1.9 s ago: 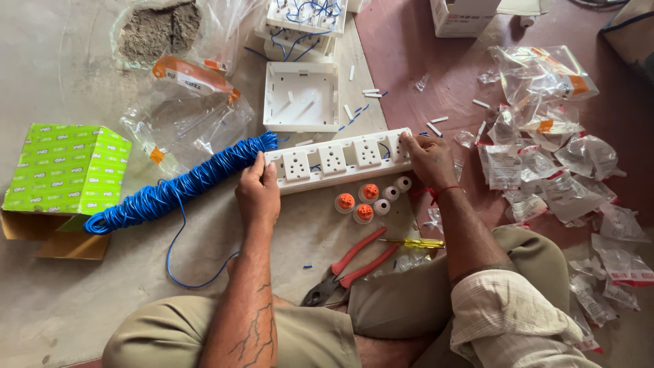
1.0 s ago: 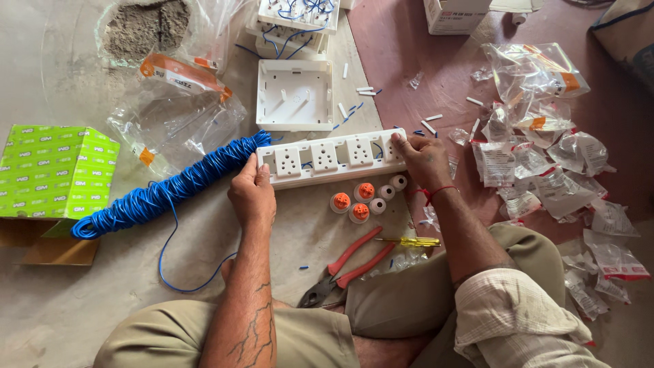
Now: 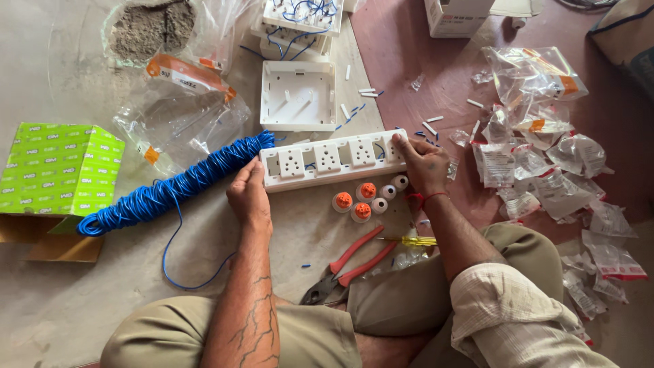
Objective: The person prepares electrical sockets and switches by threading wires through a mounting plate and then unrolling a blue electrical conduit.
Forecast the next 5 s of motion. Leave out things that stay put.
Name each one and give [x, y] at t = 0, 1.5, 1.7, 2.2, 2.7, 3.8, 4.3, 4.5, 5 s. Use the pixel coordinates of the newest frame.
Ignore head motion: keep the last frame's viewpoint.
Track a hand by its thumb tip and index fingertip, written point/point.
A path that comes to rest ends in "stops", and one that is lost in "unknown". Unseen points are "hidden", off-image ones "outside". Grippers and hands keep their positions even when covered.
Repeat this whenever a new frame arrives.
white four-socket board: [334, 159] [332, 156] [331, 162] [332, 166] [339, 165] [313, 182] [329, 153] [338, 155] [345, 166]
coil of blue wire: [176, 187] [176, 187] [176, 187] [176, 187] [176, 187] [179, 183] [169, 165] [189, 142] [136, 91]
left hand: [260, 164]/[260, 155] [268, 158]/[257, 144] [266, 156]/[251, 148] [264, 154]/[252, 152] [261, 157]/[270, 163] [198, 202]/[189, 161] [202, 184]/[187, 158] [219, 173]/[200, 157] [187, 93]/[186, 91]
right hand: [398, 139]/[402, 140] [408, 133]/[406, 121] [403, 135]/[404, 125] [399, 132]/[398, 128] [416, 128]/[410, 133] [353, 191]/[343, 143] [365, 164]/[372, 125] [345, 163]/[351, 138] [309, 197]/[315, 157]

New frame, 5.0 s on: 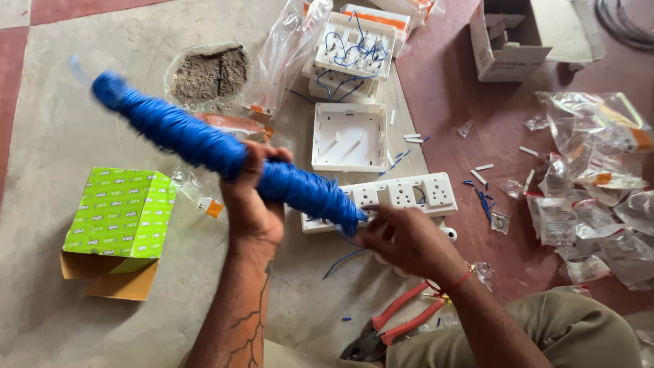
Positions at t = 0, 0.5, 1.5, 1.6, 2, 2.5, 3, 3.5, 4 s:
coil of blue wire: [230, 156] [173, 190] [197, 211] [194, 212] [189, 194] [236, 213] [288, 254] [250, 258] outside
left hand: [264, 153]/[259, 149] [174, 148]/[220, 144] [177, 160]/[218, 161] [181, 158]/[220, 158] [220, 144]/[250, 143] [233, 154]/[267, 156] [278, 179]/[312, 187] [175, 235]/[223, 224] outside
right hand: [358, 246]/[363, 207] [488, 192]/[472, 190] [494, 207]/[481, 156] [407, 252]/[382, 166] [433, 232]/[435, 225] [381, 274]/[384, 256] [384, 286]/[375, 278] [519, 263]/[506, 250] outside

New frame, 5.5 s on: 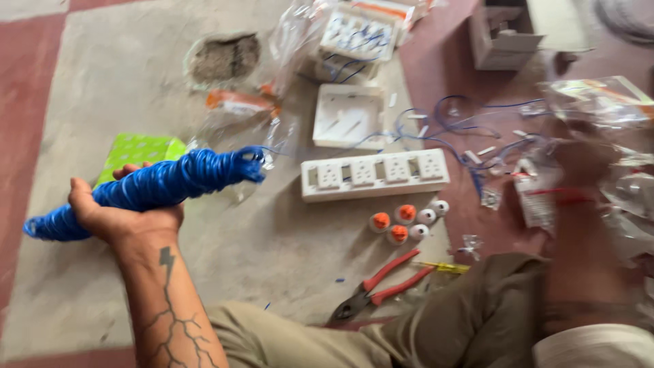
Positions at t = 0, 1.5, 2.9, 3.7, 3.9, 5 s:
coil of blue wire: [148, 190] [117, 202] [126, 201] [136, 203] [139, 198] [156, 201]
left hand: [70, 176]/[115, 174] [82, 168]/[117, 174] [85, 171]/[119, 180] [83, 180]/[115, 187] [97, 170]/[131, 178] [106, 172]/[141, 179]
right hand: [501, 141]/[502, 136] [523, 125]/[547, 98] [470, 138]/[489, 102] unknown

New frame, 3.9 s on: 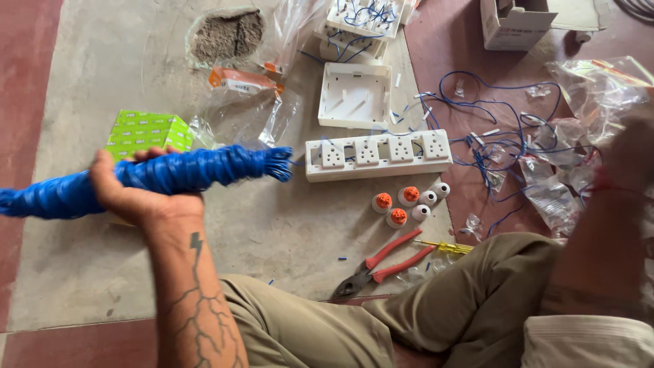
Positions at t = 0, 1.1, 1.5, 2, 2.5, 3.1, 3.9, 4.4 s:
coil of blue wire: [141, 181] [160, 184] [202, 167] [196, 167] [155, 193] [203, 179] [244, 170] [244, 170]
left hand: [97, 152]/[132, 161] [107, 154]/[142, 162] [176, 132]/[199, 145] [146, 142]/[173, 150] [122, 161]/[144, 165] [194, 145]/[203, 157] [295, 113]/[289, 108] [340, 139]/[348, 139]
right hand: [564, 97]/[593, 63] [583, 97]/[597, 77] [366, 196]/[349, 159] [448, 144]/[437, 141] [546, 101]/[575, 71] [476, 151]/[502, 103] [536, 81]/[546, 65] [414, 156]/[403, 127]

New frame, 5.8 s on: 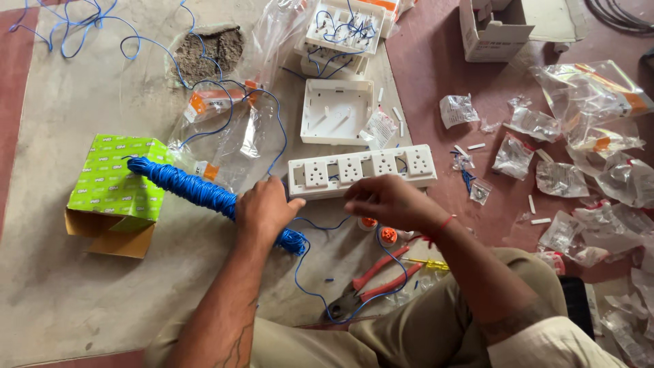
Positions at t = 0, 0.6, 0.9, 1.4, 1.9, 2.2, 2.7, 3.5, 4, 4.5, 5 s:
white four-socket board: [362, 171] [362, 171] [362, 171] [362, 171] [362, 171] [362, 171] [362, 171] [362, 171] [362, 171] [369, 166] [347, 166]
coil of blue wire: [217, 200] [217, 200] [217, 200] [217, 200] [217, 200] [217, 200] [231, 189] [258, 219] [265, 217] [280, 253] [280, 253]
left hand: [302, 211]/[280, 191] [304, 197]/[295, 171] [239, 132]/[224, 126] [393, 254]/[392, 210] [298, 176]/[298, 179] [280, 134]/[293, 144] [272, 213]/[282, 184] [280, 248]/[278, 219] [300, 228]/[297, 195] [320, 213]/[301, 198] [299, 178]/[287, 188]
right hand: [351, 208]/[348, 203] [328, 255]/[321, 229] [310, 275]/[300, 282] [461, 120]/[449, 120] [570, 97]/[565, 93] [393, 173]/[385, 152] [360, 190]/[354, 202] [505, 122]/[500, 125] [554, 118]/[549, 120] [420, 161]/[432, 152] [408, 172]/[414, 143]

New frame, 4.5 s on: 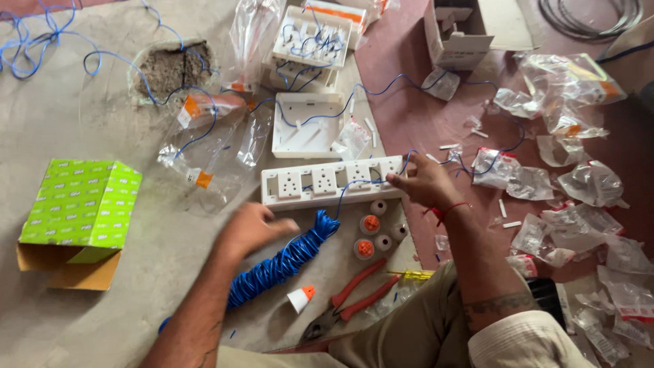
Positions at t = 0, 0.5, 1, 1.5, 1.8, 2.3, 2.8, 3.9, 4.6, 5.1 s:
white four-socket board: [335, 183] [314, 183] [313, 181] [311, 185] [313, 188] [312, 194] [311, 194] [305, 195] [312, 189] [314, 188]
left hand: [291, 233]/[271, 218] [267, 198]/[255, 208] [270, 204]/[253, 206] [280, 219]/[242, 174] [279, 219]/[237, 177] [276, 228]/[232, 185] [277, 228]/[234, 186] [279, 225]/[225, 189] [213, 217]/[180, 201] [103, 225]/[71, 250]
right hand: [388, 173]/[399, 162] [377, 185]/[381, 155] [359, 173]/[378, 155] [356, 185]/[375, 157] [365, 200]/[371, 155] [371, 211]/[369, 161] [372, 212]/[370, 164] [347, 200]/[366, 164] [354, 196]/[365, 171] [358, 219]/[363, 204]

